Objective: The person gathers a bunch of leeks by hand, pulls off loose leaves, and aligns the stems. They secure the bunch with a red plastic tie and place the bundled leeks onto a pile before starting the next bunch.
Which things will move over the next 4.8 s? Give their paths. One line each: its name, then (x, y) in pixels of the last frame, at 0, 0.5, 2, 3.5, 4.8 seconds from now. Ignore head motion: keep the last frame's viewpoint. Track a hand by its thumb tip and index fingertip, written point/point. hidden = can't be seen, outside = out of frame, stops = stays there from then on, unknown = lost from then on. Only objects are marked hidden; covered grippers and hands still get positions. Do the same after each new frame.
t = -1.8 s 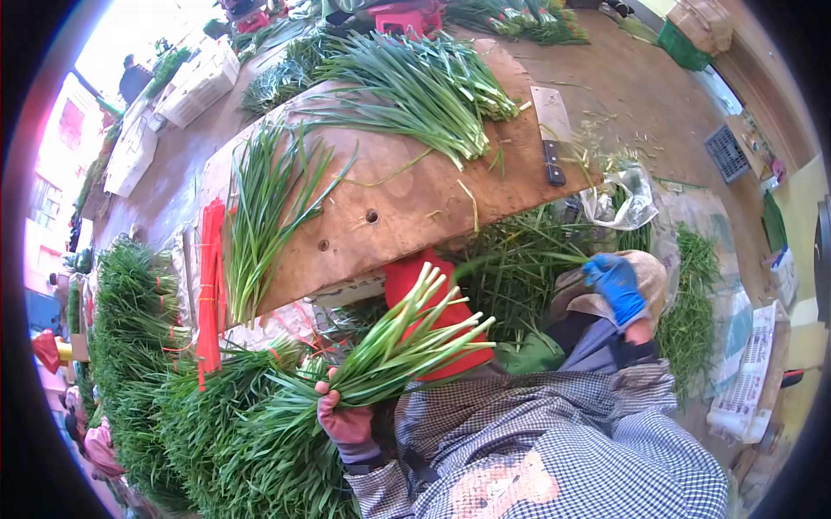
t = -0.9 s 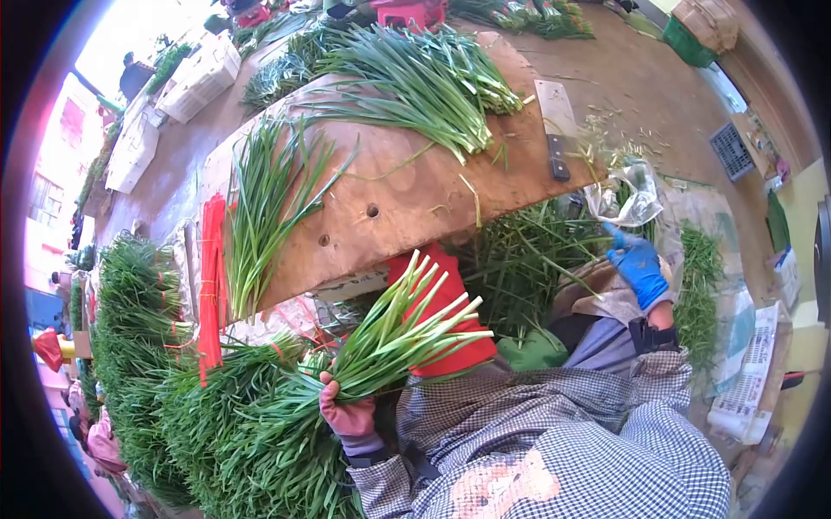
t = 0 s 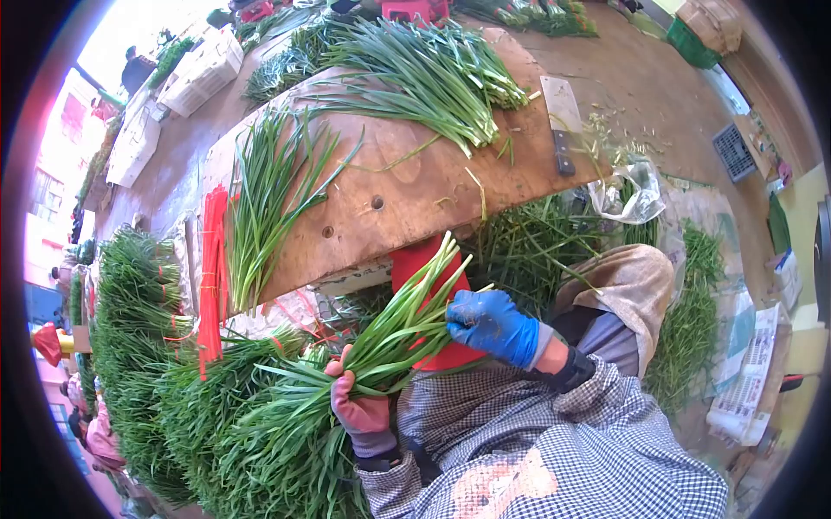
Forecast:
bunch of green leeks: (369, 361) (373, 360) (376, 350) (382, 345) (379, 356)
left hand: (347, 377)/(333, 361) (356, 376)/(341, 360) (351, 367)/(340, 348) (359, 359)/(346, 341) (373, 367)/(362, 334)
right hand: (456, 325)/(455, 318) (448, 297)/(448, 287) (520, 304)/(523, 296) (517, 302)/(513, 294) (441, 317)/(447, 305)

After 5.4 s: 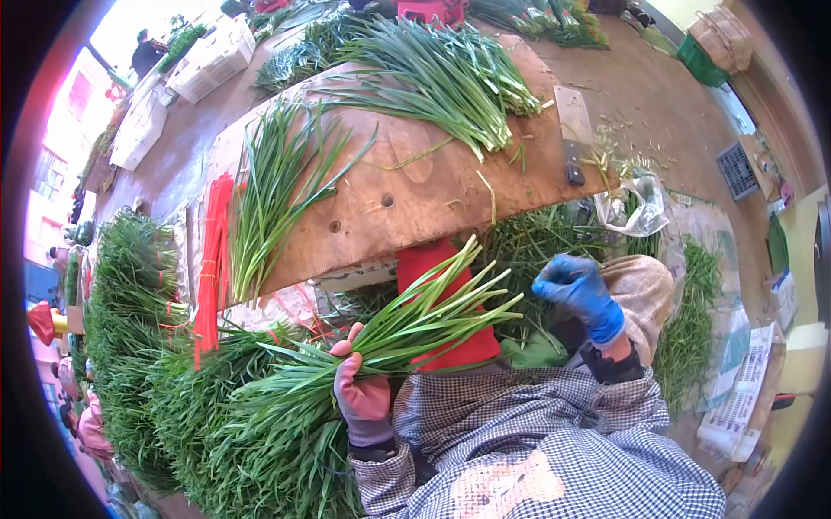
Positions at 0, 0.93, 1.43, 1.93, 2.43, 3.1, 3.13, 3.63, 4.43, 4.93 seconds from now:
bunch of green leeks: (377, 348) (376, 372) (375, 360) (576, 205) (620, 195) (710, 181) (700, 183) (534, 205) (548, 222) (542, 224)
left hand: (355, 361)/(345, 344) (383, 367)/(405, 376) (383, 367)/(392, 365) (460, 278)/(440, 216) (521, 325)/(524, 303) (534, 337)/(515, 274) (549, 331)/(524, 262) (557, 308)/(555, 301) (549, 329)/(557, 310) (550, 331)/(551, 320)
right hand: (536, 290)/(539, 284) (458, 309)/(455, 302) (508, 303)/(511, 252) (536, 239)/(527, 213) (595, 217)/(570, 203) (705, 175)/(682, 181) (698, 174)/(675, 184) (579, 249)/(577, 236) (586, 281)/(592, 268) (589, 250)/(586, 246)

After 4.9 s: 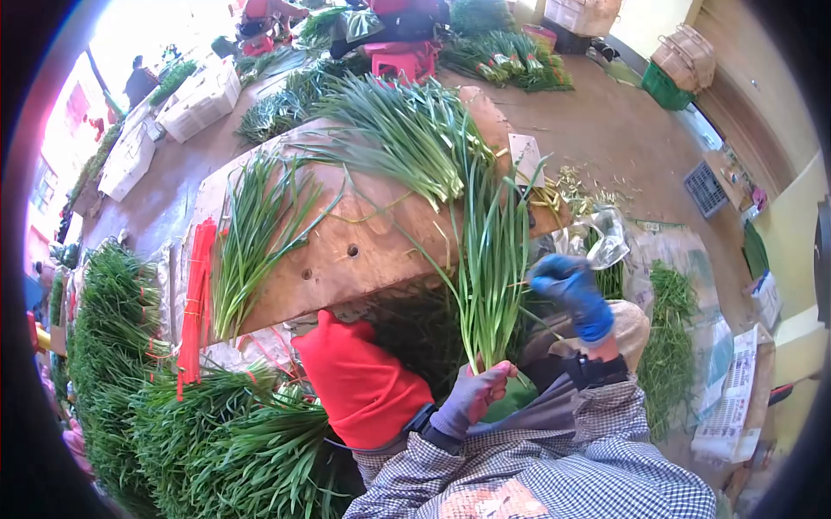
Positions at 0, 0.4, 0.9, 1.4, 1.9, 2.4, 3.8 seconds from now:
left hand: (505, 363)/(507, 354) (489, 351)/(510, 343) (477, 350)/(498, 346) (492, 355)/(504, 342) (494, 358)/(502, 346) (493, 357)/(503, 344) (501, 354)/(507, 339)
right hand: (533, 285)/(530, 282) (559, 318)/(561, 317) (505, 339)/(506, 333) (545, 326)/(548, 324) (546, 317)/(548, 319) (529, 334)/(529, 333) (505, 368)/(512, 369)

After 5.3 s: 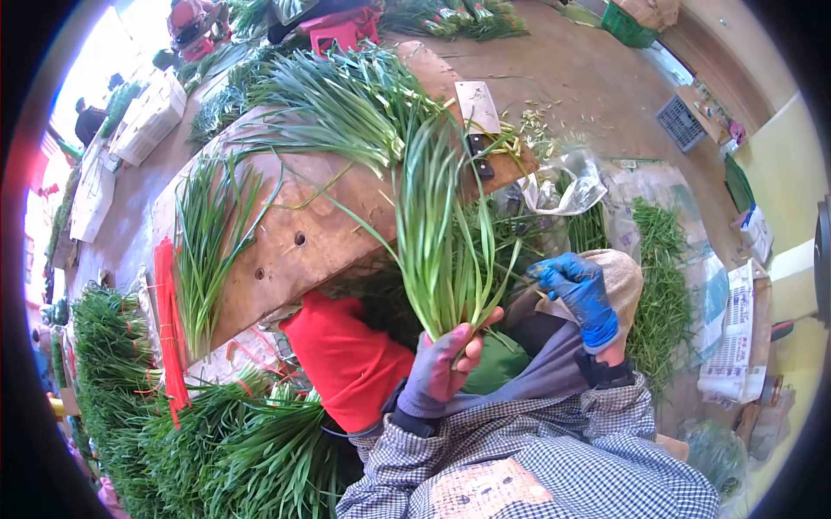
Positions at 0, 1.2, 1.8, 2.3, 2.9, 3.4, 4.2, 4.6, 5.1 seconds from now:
bunch of green leeks: (439, 244) (414, 225) (421, 223) (411, 210) (474, 220) (486, 228) (383, 218) (377, 237) (385, 233)
left hand: (466, 325)/(471, 299) (453, 327)/(454, 303) (451, 319)/(453, 301) (451, 305)/(458, 311) (479, 352)/(451, 311) (494, 340)/(494, 328) (435, 326)/(435, 296) (441, 330)/(440, 307) (429, 334)/(437, 316)
right hand: (542, 275)/(538, 272) (454, 299)/(470, 301) (494, 291)/(495, 295) (504, 322)/(514, 318) (455, 321)/(457, 307) (484, 318)/(481, 305) (542, 270)/(539, 266) (458, 329)/(455, 322) (430, 321)/(435, 313)

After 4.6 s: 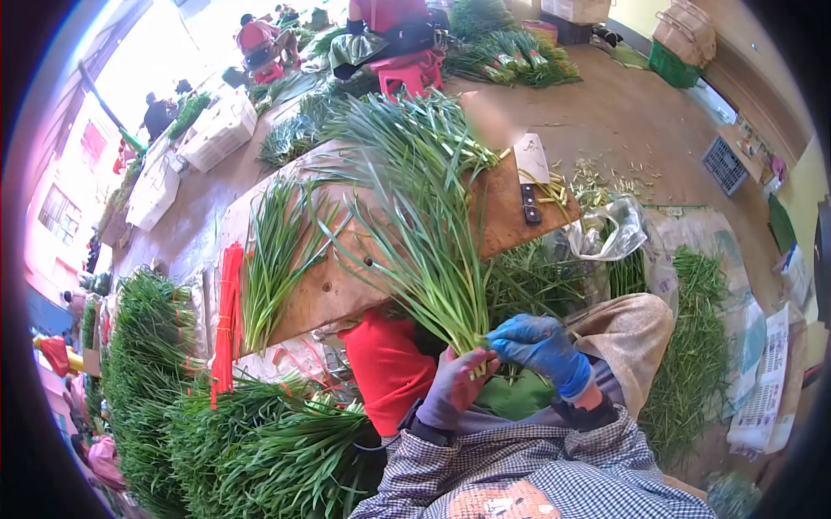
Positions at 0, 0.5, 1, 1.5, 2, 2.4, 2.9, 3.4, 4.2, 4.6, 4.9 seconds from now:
bunch of green leeks: (436, 266) (448, 263) (445, 265) (448, 268) (453, 275) (450, 266) (441, 268) (382, 220) (274, 253) stops
left hand: (482, 349)/(483, 331) (471, 353)/(480, 339) (486, 355)/(486, 342) (486, 355)/(491, 346) (489, 361)/(490, 347) (480, 349)/(491, 338) (466, 360)/(475, 344) (373, 340)/(390, 330) (250, 335)/(235, 320) (255, 339)/(221, 314) (276, 303)/(248, 267)
right hand: (495, 347)/(494, 341) (473, 341)/(478, 335) (467, 341)/(479, 348) (475, 342)/(473, 334) (478, 315)/(480, 308) (551, 319)/(553, 318) (511, 358)/(517, 363) (499, 350)/(500, 355) (468, 347)/(471, 350) (456, 331)/(464, 330) (474, 259)/(479, 261)

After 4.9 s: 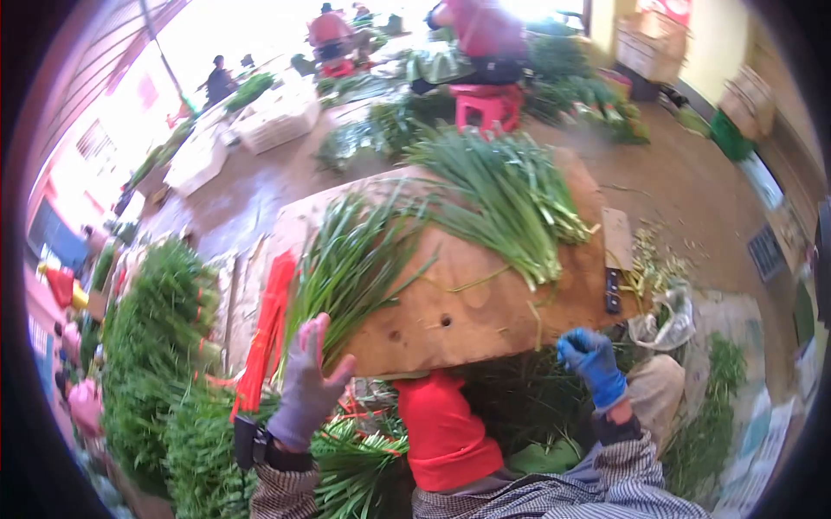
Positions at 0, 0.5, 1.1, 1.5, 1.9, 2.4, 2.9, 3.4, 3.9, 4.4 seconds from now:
bunch of green leeks: (500, 223) (514, 212) (479, 240) (475, 245) (470, 244) (478, 241) (476, 235) (608, 240) (564, 272) (479, 162)
left hand: (350, 360)/(323, 314) (499, 267)/(503, 267) (499, 298)/(507, 301) (487, 305)/(494, 307) (478, 298)/(490, 303) (495, 303)/(507, 305) (503, 306)/(503, 303) (548, 355)/(524, 312) (540, 345)/(538, 314) (497, 196)/(478, 162)
right hand: (561, 345)/(563, 347) (537, 269)/(555, 259) (521, 339)/(523, 326) (568, 311)/(573, 311) (552, 318)/(555, 309) (514, 317)/(517, 307) (542, 329)/(540, 310) (535, 330)/(538, 314) (547, 401)/(541, 374) (521, 343)/(514, 305)

